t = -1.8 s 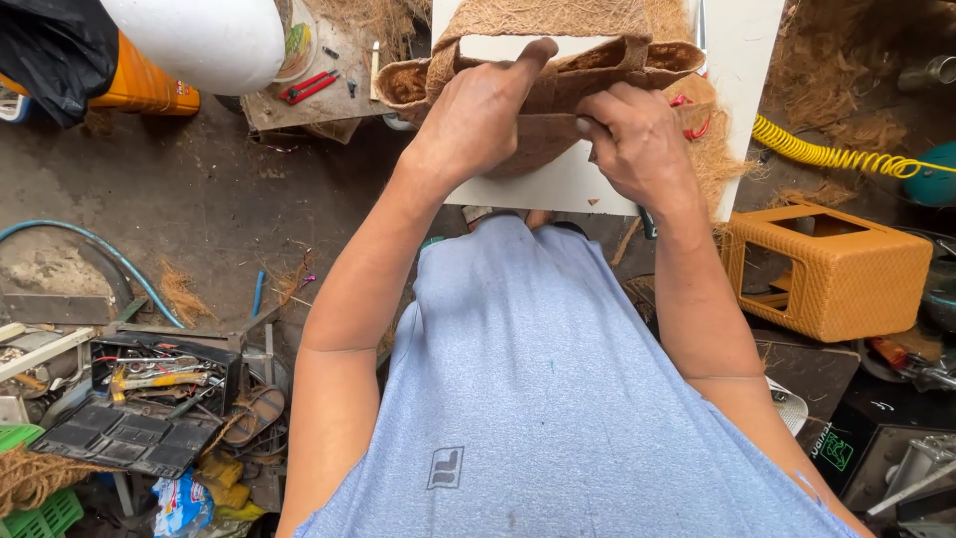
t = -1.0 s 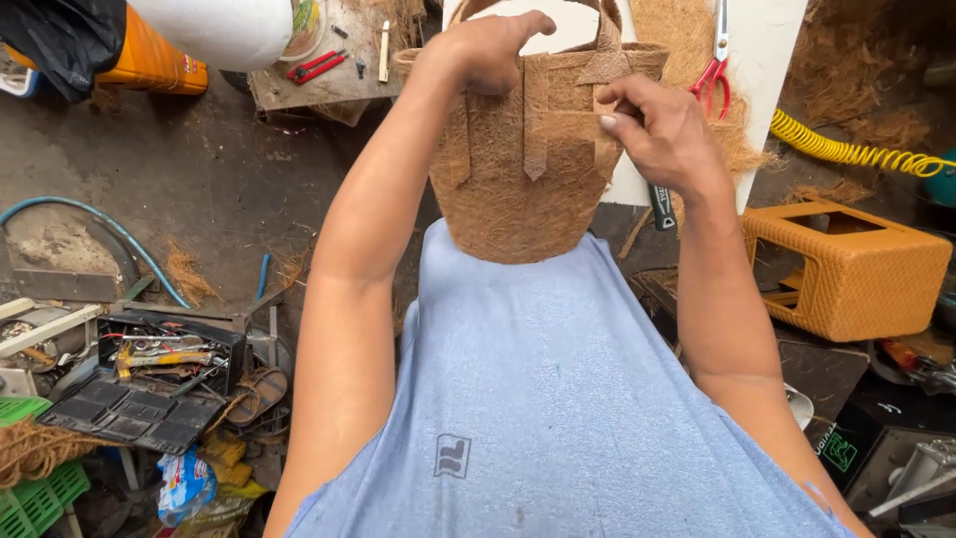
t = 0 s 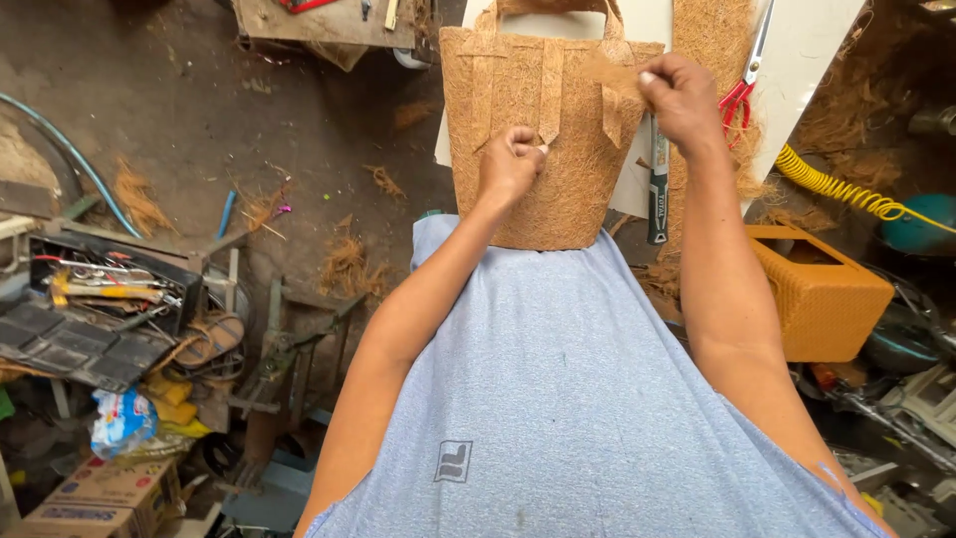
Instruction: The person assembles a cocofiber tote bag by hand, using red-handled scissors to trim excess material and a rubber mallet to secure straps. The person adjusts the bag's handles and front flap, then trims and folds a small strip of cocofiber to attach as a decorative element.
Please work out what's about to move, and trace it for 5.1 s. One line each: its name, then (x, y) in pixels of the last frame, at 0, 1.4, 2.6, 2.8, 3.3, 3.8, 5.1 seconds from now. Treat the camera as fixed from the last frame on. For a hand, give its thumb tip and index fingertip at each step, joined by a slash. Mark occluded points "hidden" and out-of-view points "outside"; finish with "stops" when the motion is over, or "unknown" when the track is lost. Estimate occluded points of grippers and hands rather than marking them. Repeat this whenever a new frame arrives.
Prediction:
long narrow cocofiber strip: (630, 79) (658, 102) (652, 102) (651, 103) (614, 98) (634, 102) (661, 102)
left hand: (540, 153)/(533, 135) (530, 119)/(527, 102) (550, 140)/(544, 107) (548, 139)/(543, 107) (540, 137)/(535, 107) (501, 125)/(499, 94) (557, 162)/(557, 132)
right hand: (640, 83)/(636, 86) (569, 91)/(570, 95) (571, 88)/(571, 95) (576, 86)/(575, 88) (627, 90)/(623, 87) (694, 123)/(687, 121) (591, 123)/(586, 106)

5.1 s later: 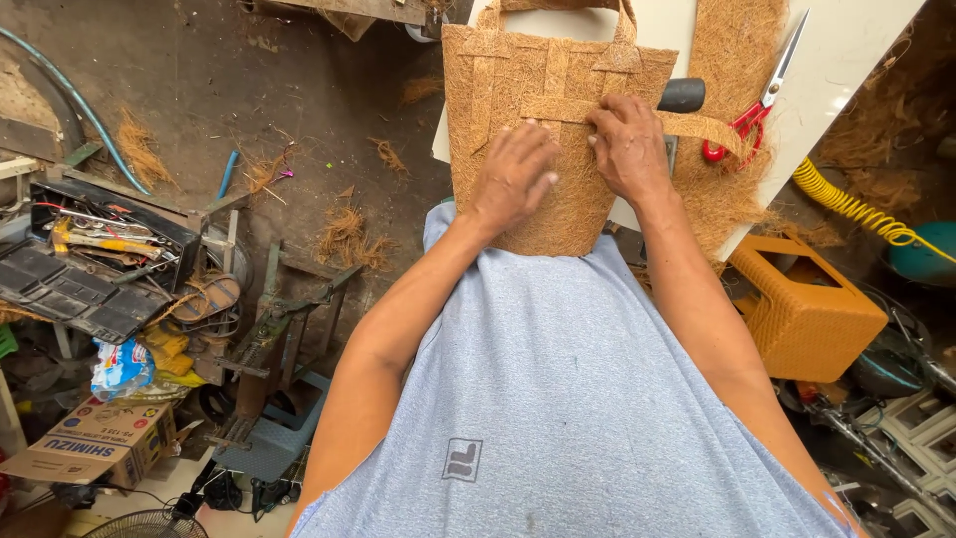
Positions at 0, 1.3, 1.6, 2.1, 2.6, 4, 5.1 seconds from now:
long narrow cocofiber strip: (666, 124) (670, 126) (669, 127) (670, 128) (614, 121) (746, 142) (609, 50)
left hand: (553, 174)/(556, 143) (524, 120)/(530, 94) (523, 121)/(529, 95) (520, 122)/(529, 93) (522, 123)/(530, 92) (585, 181)/(580, 184) (599, 165)/(595, 161)
right hand: (593, 136)/(590, 118) (594, 131)/(594, 116) (592, 132)/(594, 110) (594, 128)/(596, 105) (623, 124)/(623, 100) (629, 154)/(621, 162) (684, 167)/(688, 159)

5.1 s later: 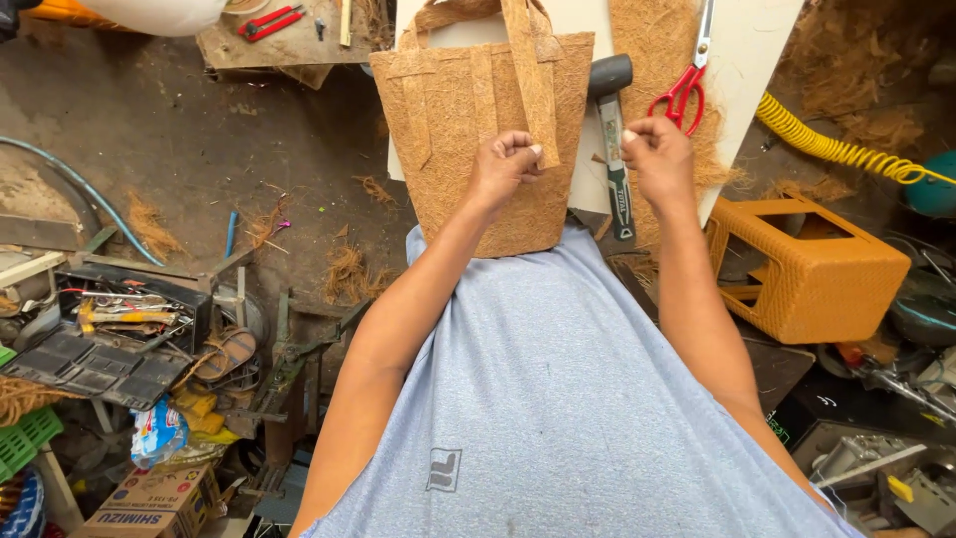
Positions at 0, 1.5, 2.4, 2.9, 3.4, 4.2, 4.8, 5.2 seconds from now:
long narrow cocofiber strip: (520, 37) hidden (644, 57) (641, 64) (640, 70) (675, 73) (493, 85) (234, 178)
red-handled scissors: (698, 69) (818, 115) (646, 201) (640, 196) (639, 197) (686, 139) (677, 130) (677, 130)
left hand: (538, 150)/(534, 146) (705, 50)/(701, 45) (635, 131)/(633, 110) (632, 131)/(631, 111) (632, 134)/(631, 113) (662, 130)/(657, 110) (577, 184)/(562, 157) (340, 335)/(318, 316)
right hand: (625, 135)/(628, 127) (782, 146)/(800, 128) (638, 234)/(633, 237) (635, 229)/(631, 232) (630, 231)/(628, 230) (663, 173)/(679, 169) (592, 185)/(605, 160) (420, 274)/(422, 263)

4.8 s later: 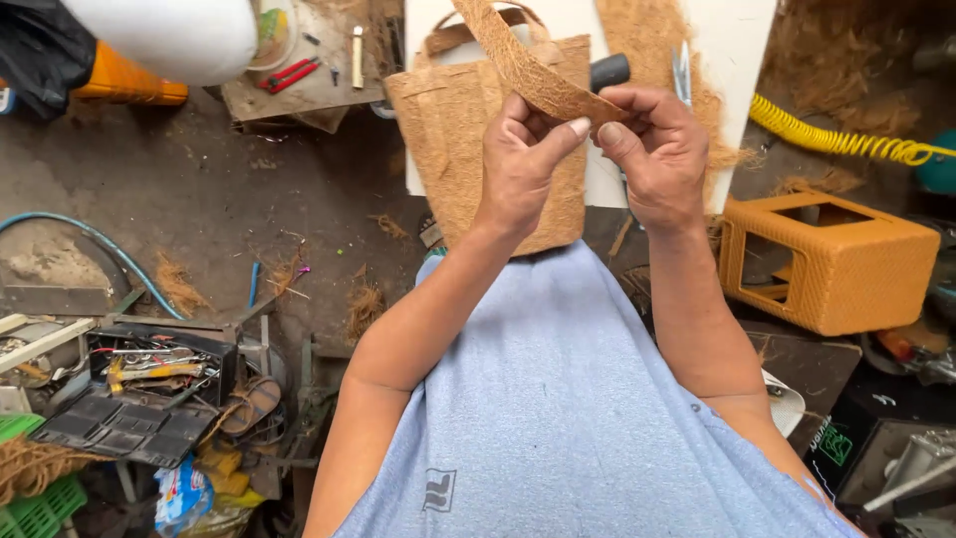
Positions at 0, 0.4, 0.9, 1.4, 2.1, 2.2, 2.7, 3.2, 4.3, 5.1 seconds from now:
long narrow cocofiber strip: (493, 37) (254, 140) (163, 297) (127, 280) (161, 286) (162, 286) (188, 296) (202, 301) (192, 321) (229, 331)
left hand: (585, 125)/(567, 101) (360, 272)/(337, 241) (272, 281)/(276, 289) (274, 274)/(288, 282) (278, 266)/(287, 268) (277, 268)/(281, 275) (287, 271)/(303, 271) (293, 264)/(307, 265) (299, 286)/(302, 244) (333, 260)/(336, 268)
right hand: (601, 128)/(610, 102) (436, 221)/(437, 206) (344, 255)/(334, 248) (332, 254)/(316, 260) (318, 268)/(300, 227) (302, 267)/(297, 232) (319, 242)/(313, 225) (324, 237)/(310, 207) (325, 228)/(325, 228) (333, 238)/(344, 225)

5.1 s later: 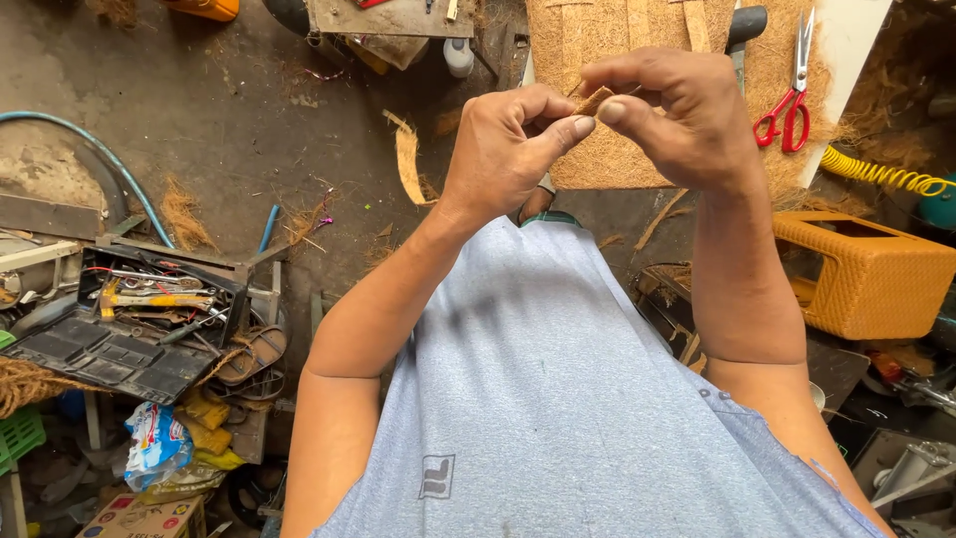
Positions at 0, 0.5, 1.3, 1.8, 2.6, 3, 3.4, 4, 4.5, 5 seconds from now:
long narrow cocofiber strip: (424, 202) (575, 104) (582, 98) (584, 103) (573, 112) (571, 115) (569, 112) (568, 120) stops
left hand: (590, 120)/(579, 136) (570, 124)/(574, 132) (567, 119)/(578, 132) (570, 126)/(575, 141) (567, 124)/(572, 131) (565, 134)/(571, 145) (564, 135)/(565, 150) (566, 133)/(555, 160) (549, 132)/(555, 141) (558, 132)/(552, 151)
right hand: (591, 99)/(595, 92) (583, 77)/(597, 96) (606, 62)/(607, 85) (597, 62)/(604, 86) (565, 101)/(571, 95) (574, 83)/(589, 91) (573, 78)/(590, 92) (564, 130)/(559, 99) (575, 113)/(582, 107) (581, 109)/(587, 106)

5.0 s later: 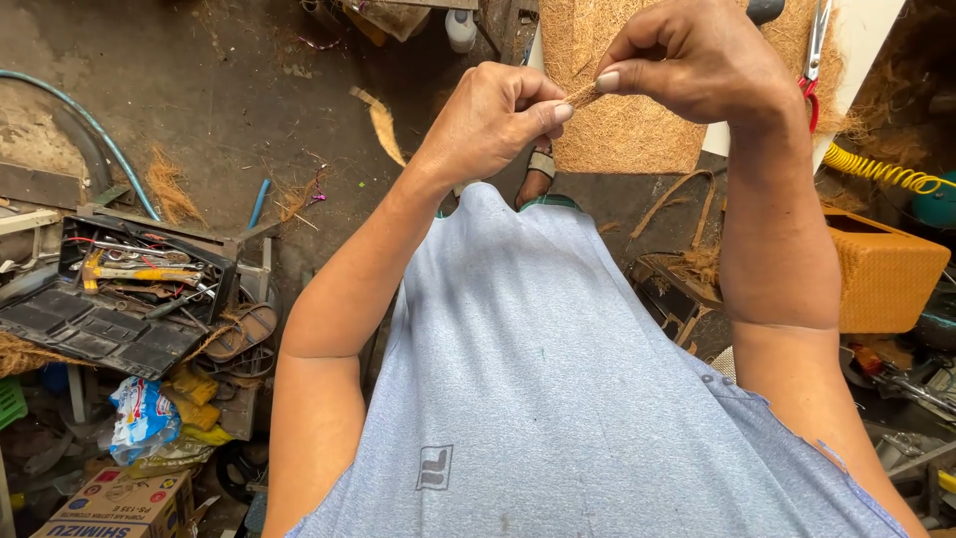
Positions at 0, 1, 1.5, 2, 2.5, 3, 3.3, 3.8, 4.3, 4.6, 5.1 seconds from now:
long narrow cocofiber strip: (580, 97) (568, 97) (571, 104) (571, 109) (567, 110) (410, 146) (409, 156) (457, 113) (517, 59) (528, 49) (528, 52)
left hand: (573, 109)/(566, 128) (553, 103)/(546, 116) (561, 110)/(549, 122) (562, 119)/(550, 135) (556, 115)/(548, 128) (560, 113)/(551, 122) (560, 149)/(554, 154) (600, 66)/(597, 84) (598, 41)/(607, 42) (594, 38)/(609, 38) (589, 41)/(607, 50)
right hand: (597, 86)/(603, 83) (594, 101)/(588, 86) (590, 104)/(587, 98) (599, 107)/(609, 102) (598, 101)/(594, 81) (569, 117)/(575, 106) (563, 150)/(583, 155) (749, 104)/(746, 86) (697, 55)/(691, 34) (680, 58)/(671, 31) (671, 70)/(673, 28)

